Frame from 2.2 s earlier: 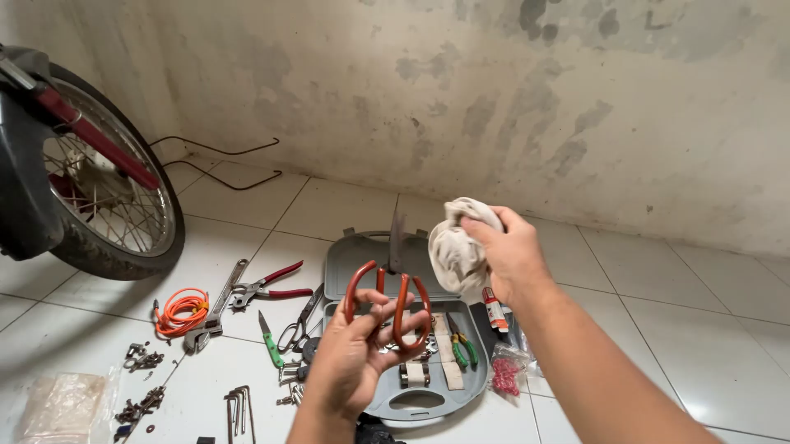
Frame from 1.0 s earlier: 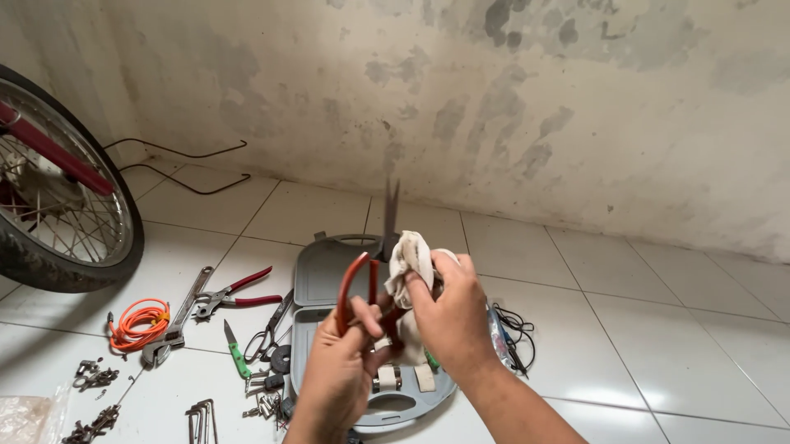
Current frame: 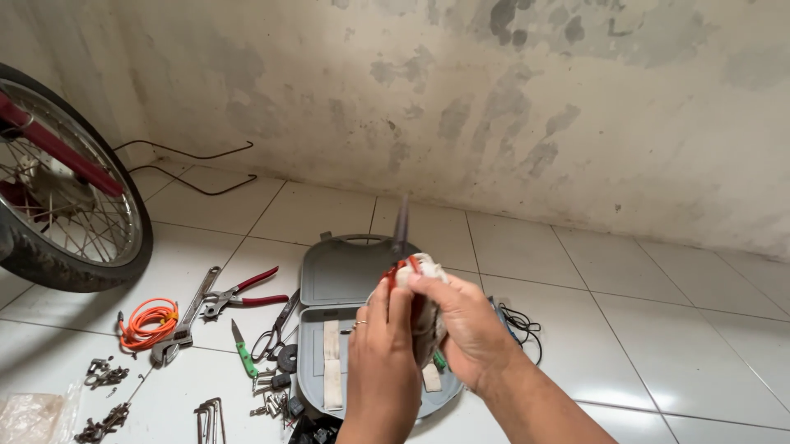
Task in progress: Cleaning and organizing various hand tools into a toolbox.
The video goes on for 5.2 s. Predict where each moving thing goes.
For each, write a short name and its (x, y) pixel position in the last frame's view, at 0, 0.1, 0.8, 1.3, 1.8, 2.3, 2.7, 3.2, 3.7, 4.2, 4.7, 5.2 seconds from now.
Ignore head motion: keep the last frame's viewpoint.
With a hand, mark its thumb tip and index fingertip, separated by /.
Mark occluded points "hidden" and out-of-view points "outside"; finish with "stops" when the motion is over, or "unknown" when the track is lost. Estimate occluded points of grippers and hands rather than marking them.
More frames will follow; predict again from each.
red-handled scissors: (397, 263) (407, 259) (389, 281) (360, 278) (351, 264) (382, 292) (397, 286) (377, 281) (378, 283) (408, 252) (411, 256) (418, 246)
white cloth rag: (426, 302) (436, 290) (446, 322) (421, 310) (408, 315) (469, 294) (479, 282) (429, 362) (436, 371) (461, 325) (470, 339) (459, 339)
left hand: (410, 326)/(407, 285) (422, 343)/(416, 281) (370, 263)/(387, 282) (345, 265)/(359, 285) (332, 257)/(346, 281) (368, 274)/(381, 296) (367, 265)/(371, 288) (307, 268)/(350, 282) (289, 267)/(354, 280) (401, 280)/(390, 270) (394, 278)/(386, 267) (404, 264)/(391, 255)
right hand: (419, 274)/(404, 275) (437, 263)/(421, 264) (462, 265)/(447, 294) (418, 337)/(418, 318) (404, 359)/(403, 334) (467, 291)/(470, 276) (458, 288)/(465, 284) (413, 321)/(418, 324) (432, 303)/(439, 312) (457, 277)/(456, 280) (460, 292)/(447, 287) (449, 282)/(439, 283)

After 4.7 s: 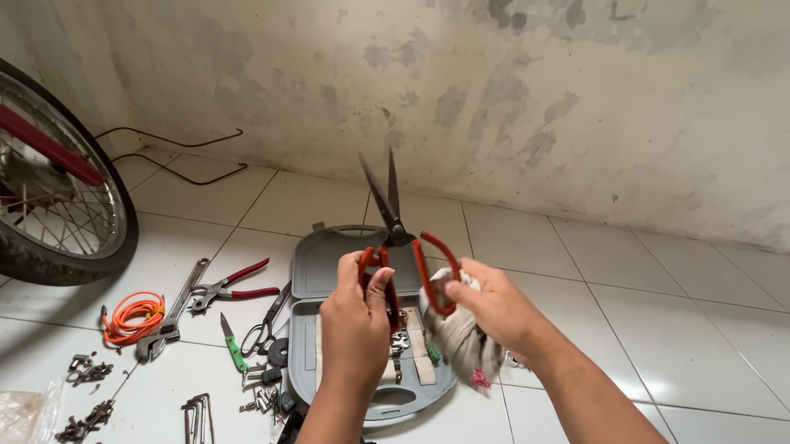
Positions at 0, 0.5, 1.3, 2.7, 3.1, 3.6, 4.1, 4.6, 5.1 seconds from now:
red-handled scissors: (400, 245) (407, 235) (384, 265) (352, 284) (360, 300) (395, 316) (407, 326) (407, 342) (388, 342)
white cloth rag: (462, 329) (451, 329) (455, 334) (456, 302) (433, 331) (451, 329) (471, 246) (488, 261) (458, 281)
left hand: (381, 269)/(373, 258) (392, 254)/(378, 244) (372, 254)/(386, 274) (334, 270)/(345, 265) (350, 284)/(371, 248) (384, 296)/(391, 275) (406, 303)/(409, 317) (407, 322)/(394, 322) (386, 326)/(374, 327)
right hand: (451, 281)/(438, 276) (440, 272)/(429, 273) (436, 291)/(424, 288) (465, 255)/(446, 261) (408, 293)/(403, 291) (412, 298)/(414, 298) (473, 256)/(481, 243) (515, 242)/(503, 230) (466, 263)/(460, 250)

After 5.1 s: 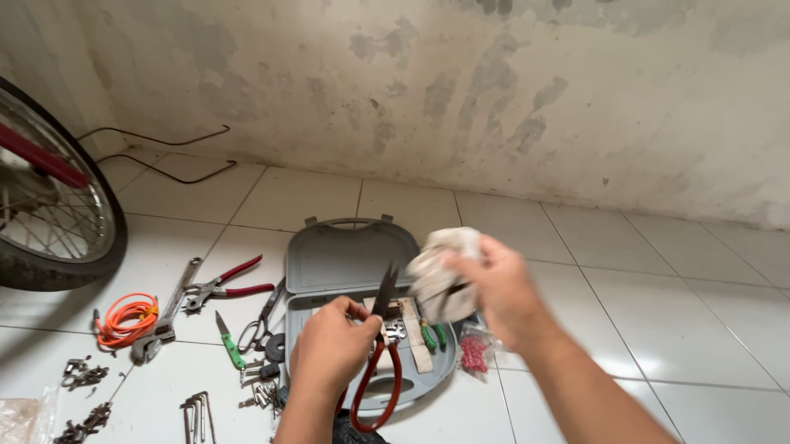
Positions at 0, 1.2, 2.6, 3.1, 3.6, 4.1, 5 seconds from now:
red-handled scissors: (378, 337) (323, 293) (342, 282) (340, 278) (351, 281) (350, 280) (308, 288)
white cloth rag: (444, 274) (396, 310) (398, 301) (372, 303) (436, 276) (406, 255) (411, 353)
left hand: (375, 322)/(363, 323) (318, 282)/(314, 287) (331, 282)/(331, 280) (319, 280)/(321, 276) (342, 276)/(343, 272) (344, 273)/(337, 268) (287, 276)/(292, 278)
right hand: (451, 255)/(446, 242) (395, 334)/(387, 317) (364, 348)/(349, 318) (360, 349)/(338, 320) (399, 303)/(387, 285) (403, 314)/(377, 294) (382, 293)/(387, 315)

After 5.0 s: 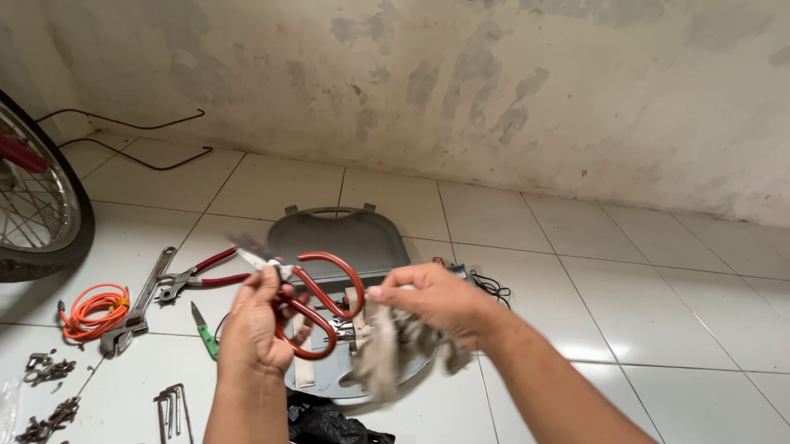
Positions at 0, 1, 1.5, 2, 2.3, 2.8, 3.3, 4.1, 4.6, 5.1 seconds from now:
red-handled scissors: (291, 279) (300, 273) (267, 276) (251, 292) (274, 300) (305, 283) (310, 308) (300, 339) (329, 319) (323, 325)
white cloth rag: (397, 345) (336, 284) (403, 312) (379, 318) (401, 306) (360, 320) (333, 348) (415, 352) (400, 319) (400, 319)
left hand: (269, 266)/(274, 269) (288, 261)/(290, 256) (244, 267)/(251, 268) (228, 285)/(233, 283) (254, 291)/(263, 290) (287, 277)/(294, 279) (321, 305)/(304, 303) (309, 338)/(301, 330) (325, 323)/(327, 316) (336, 341)/(319, 331)
right hand: (368, 285)/(373, 306) (357, 304)/(335, 270) (416, 302)/(405, 288) (395, 305)/(389, 302) (401, 283)/(401, 268) (353, 321)/(344, 310) (338, 354)/(334, 350) (414, 363)/(410, 343) (358, 334)/(346, 327) (342, 347)/(335, 347)

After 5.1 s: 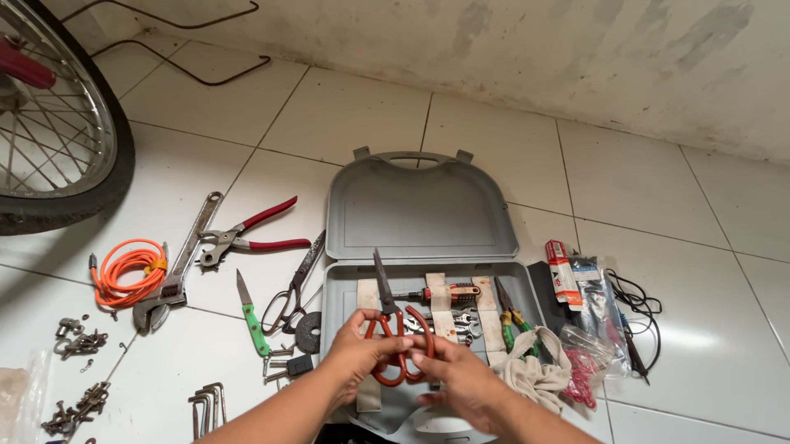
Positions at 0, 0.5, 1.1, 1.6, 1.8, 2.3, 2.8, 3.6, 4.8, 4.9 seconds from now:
red-handled scissors: (391, 317) (404, 331) (436, 345) (432, 354) (432, 356) (429, 357) (424, 364) (375, 360) (389, 360) (389, 360)
left hand: (406, 342)/(384, 319) (394, 346)/(403, 302) (369, 365)/(341, 352) (361, 363)/(356, 360) (375, 361)/(350, 358) (369, 365)/(356, 365) (371, 359)/(361, 364) (382, 361)/(373, 362) (394, 368)/(403, 354) (394, 364)/(402, 352)
right hand: (416, 355)/(404, 349) (432, 335)/(420, 312) (458, 354)/(458, 334) (455, 367)/(454, 348) (454, 368)/(454, 351) (449, 365)/(450, 349) (445, 373)/(440, 355) (404, 374)/(398, 355) (452, 382)/(471, 360) (453, 383)/(470, 361)

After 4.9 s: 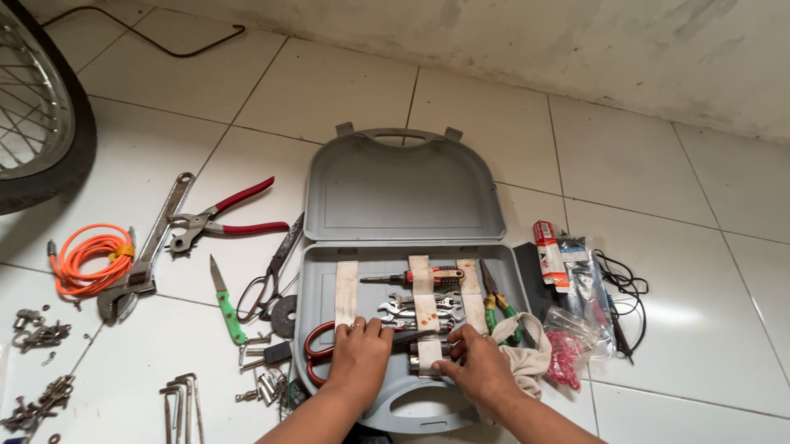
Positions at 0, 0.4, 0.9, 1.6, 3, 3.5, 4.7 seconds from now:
red-handled scissors: (372, 344) (375, 342) (373, 340) (377, 340) (338, 347) stops
white cloth rag: (522, 356) (522, 356) (522, 356) (522, 356) (517, 343) (516, 346) (419, 345)
black metal scissors: (270, 274) (270, 274) (270, 274) (270, 274) (270, 274) (264, 260) (462, 229)
left hand: (376, 349)/(384, 337) (374, 353)/(380, 342) (376, 367)/(387, 331) (377, 371)/(396, 332) (264, 288)/(249, 270) (271, 283)/(255, 283) (379, 276)/(397, 291)
right hand: (436, 366)/(453, 344) (438, 369)/(452, 343) (450, 380)/(426, 328) (457, 381)/(428, 333) (447, 330)/(443, 314) (460, 338)/(457, 320) (433, 322)/(421, 283)

